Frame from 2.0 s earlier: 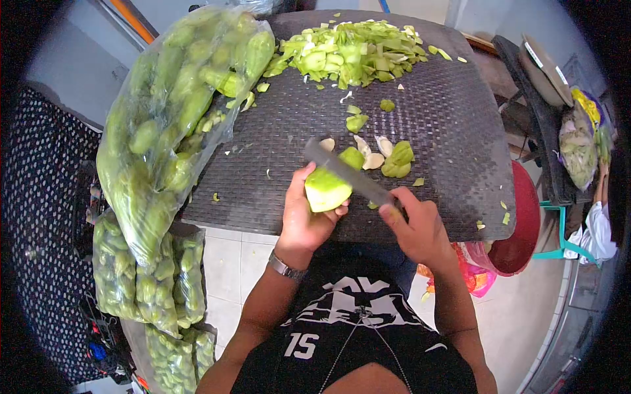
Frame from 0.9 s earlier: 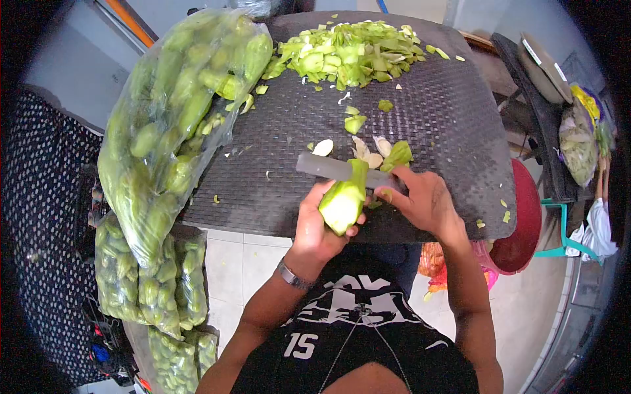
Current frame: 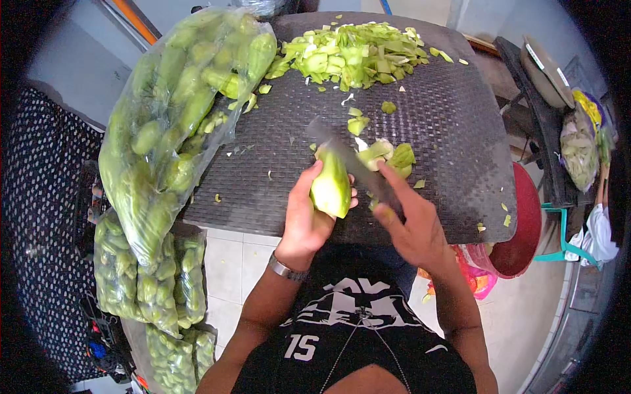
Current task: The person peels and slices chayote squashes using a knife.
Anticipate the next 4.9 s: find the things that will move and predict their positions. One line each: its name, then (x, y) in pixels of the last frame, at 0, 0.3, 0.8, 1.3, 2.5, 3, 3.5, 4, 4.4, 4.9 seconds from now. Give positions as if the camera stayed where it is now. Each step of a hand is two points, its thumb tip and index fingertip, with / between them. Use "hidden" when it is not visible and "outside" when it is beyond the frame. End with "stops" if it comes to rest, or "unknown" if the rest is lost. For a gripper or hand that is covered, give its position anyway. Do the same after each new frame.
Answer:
kitchen knife with black handle: (361, 173) (330, 208) (332, 207) (342, 189) (351, 183) (408, 156) (395, 165) (362, 159) (383, 158) (328, 218)
peeled pale green chayote: (331, 183) (338, 178) (346, 188) (344, 194) (337, 212) (324, 190) (335, 218) (350, 215) (332, 194) (335, 185)
left hand: (312, 160)/(338, 160) (314, 157)/(346, 156) (332, 166)/(360, 159) (323, 171)/(343, 164) (315, 181)/(347, 179) (306, 166)/(334, 166) (341, 212)/(362, 182) (363, 210)/(376, 173) (317, 173)/(345, 163) (315, 157)/(339, 160)
right hand: (375, 208)/(386, 162) (353, 242)/(365, 174) (360, 236)/(363, 180) (368, 221)/(386, 163) (377, 208)/(392, 148) (430, 155)/(392, 188) (413, 165)/(378, 194) (391, 185)/(392, 181) (397, 181)/(400, 175) (352, 254)/(361, 191)

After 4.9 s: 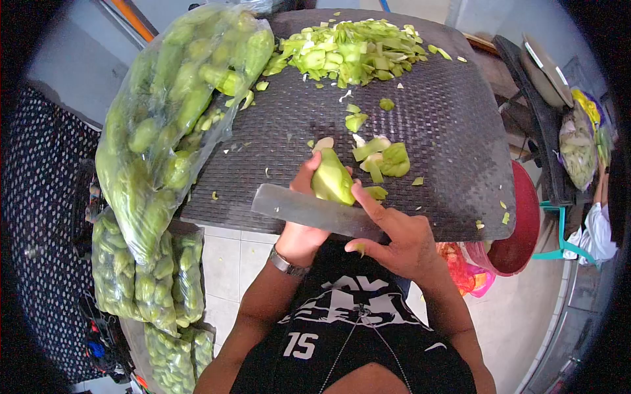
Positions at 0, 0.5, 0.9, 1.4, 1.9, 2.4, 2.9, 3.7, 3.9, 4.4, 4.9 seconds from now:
kitchen knife with black handle: (325, 215) (320, 216) (325, 219) (367, 169) (328, 209) (376, 155) (330, 204) (339, 182) (382, 148) (311, 209) (329, 188)
peeled pale green chayote: (332, 182) (338, 183) (340, 184) (327, 184) (339, 184) (344, 204) (344, 186) (336, 198) (323, 196) (329, 176) (337, 188)
left hand: (312, 154)/(337, 157) (318, 152)/(345, 157) (325, 153)/(357, 155) (311, 155)/(337, 152) (322, 160)/(348, 152) (327, 169)/(356, 175) (323, 164)/(352, 160) (311, 171)/(338, 167) (306, 163)/(337, 167) (308, 153)/(333, 153) (315, 163)/(335, 153)
right hand: (350, 251)/(359, 188) (349, 249)/(360, 183) (353, 250)/(359, 181) (381, 204)/(392, 165) (352, 240)/(366, 172) (390, 185)/(404, 149) (360, 228)/(374, 166) (368, 209)/(387, 144) (402, 178)/(421, 141) (341, 241)/(362, 169) (356, 218)/(376, 153)

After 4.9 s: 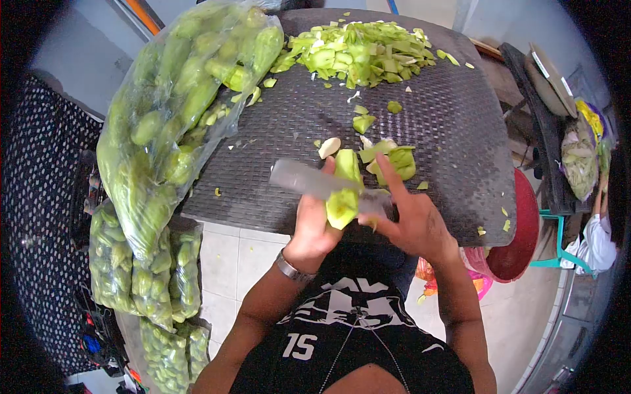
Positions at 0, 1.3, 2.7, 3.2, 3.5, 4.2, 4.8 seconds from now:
kitchen knife with black handle: (337, 189) (325, 202) (324, 211) (373, 148) (325, 203) (324, 208) (370, 156)
left hand: (323, 164)/(343, 154) (321, 164)/(343, 157) (316, 157)/(346, 163) (316, 161)/(342, 166) (316, 170)/(338, 157) (323, 158)/(352, 161) (326, 163)/(357, 172)
right hand: (363, 221)/(385, 156) (353, 229)/(373, 162) (353, 240)/(373, 168) (388, 182)/(400, 150) (357, 229)/(376, 162) (355, 236)/(375, 171) (385, 200)/(403, 152)

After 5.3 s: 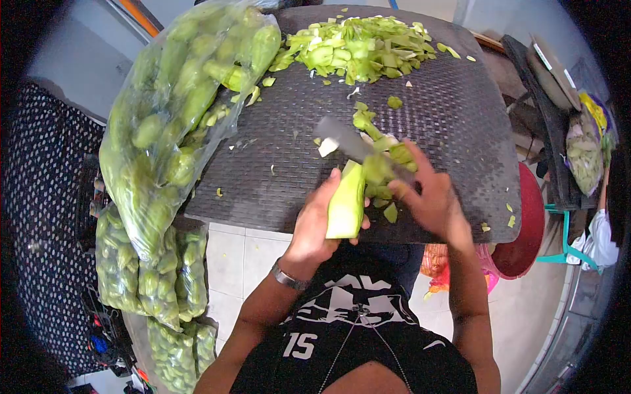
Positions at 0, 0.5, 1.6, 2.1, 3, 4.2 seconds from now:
kitchen knife with black handle: (369, 156) (331, 208) (332, 218) (362, 180) (367, 182) (325, 217)
peeled pale green chayote: (346, 201) (346, 182) (352, 186) (349, 214) (341, 206) (343, 177)
left hand: (330, 171)/(362, 184) (323, 157)/(353, 161) (332, 162)/(366, 169) (330, 177)/(364, 185) (329, 181)/(357, 184) (321, 159)/(351, 152)
right hand: (392, 183)/(409, 139) (360, 236)/(383, 172) (371, 242)/(380, 172) (393, 206)/(412, 145) (395, 203)/(410, 147) (360, 245)/(374, 178)

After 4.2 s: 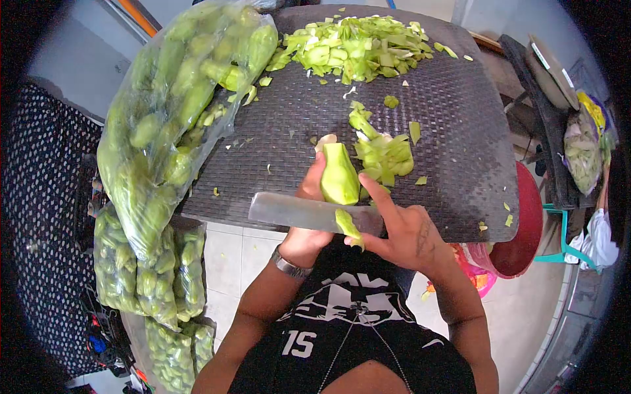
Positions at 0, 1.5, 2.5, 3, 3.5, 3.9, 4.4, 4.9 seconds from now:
kitchen knife with black handle: (320, 216) (333, 189) (332, 198) (329, 207) (331, 212) (394, 145) (477, 144) (442, 180)
peeled pale green chayote: (338, 175) (342, 193) (340, 188) (341, 184) (342, 184) (324, 200) (314, 187) (316, 187)
left hand: (316, 158)/(346, 151) (321, 166)/(350, 175) (318, 162)/(344, 164) (320, 166)/(347, 164) (321, 160)/(349, 164) (310, 172)/(344, 180) (309, 166)/(325, 163) (311, 167)/(322, 154)
right hand: (355, 244)/(370, 177) (371, 213)/(382, 160) (369, 225)/(383, 169) (365, 229)/(376, 170) (364, 237)/(377, 167) (419, 173)/(432, 131) (483, 162)/(446, 144) (438, 207)/(439, 194)

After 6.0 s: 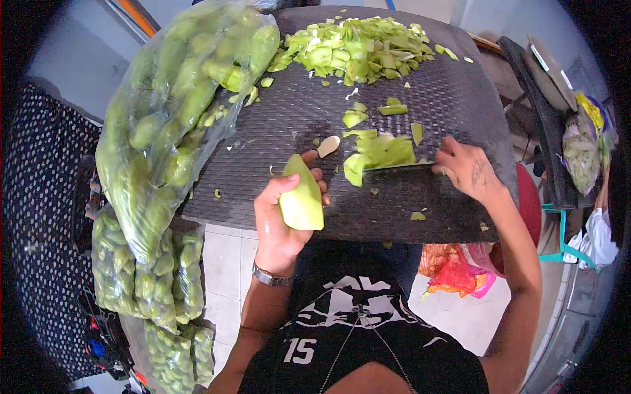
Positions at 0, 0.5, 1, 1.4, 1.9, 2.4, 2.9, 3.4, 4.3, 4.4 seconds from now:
kitchen knife with black handle: (414, 164) (388, 85) (413, 169) (357, 182) (362, 188) (360, 179) (349, 199) (342, 206) (351, 196) (350, 195)
peeled pale green chayote: (301, 195) (309, 193) (330, 181) (344, 177) (357, 180) (357, 181) (355, 185) (360, 198) (370, 194) (370, 195)
small heap of chayote peels: (382, 151) (374, 82) stops
left hand: (291, 176)/(313, 155) (292, 161)/(319, 156) (317, 149)/(330, 144) (333, 142)/(347, 144) (345, 144)/(354, 151) (343, 144)/(353, 149) (341, 149)/(356, 153) (336, 158)/(356, 155) (321, 191)/(356, 144) (381, 212)/(353, 144)
right hand: (443, 170)/(444, 164) (407, 93)/(411, 85) (415, 182)/(404, 182) (368, 222)/(377, 198) (383, 215)/(382, 168) (381, 214)/(379, 171) (370, 226)/(377, 173) (361, 242)/(376, 170) (369, 229)/(380, 185) (368, 231)/(379, 190)

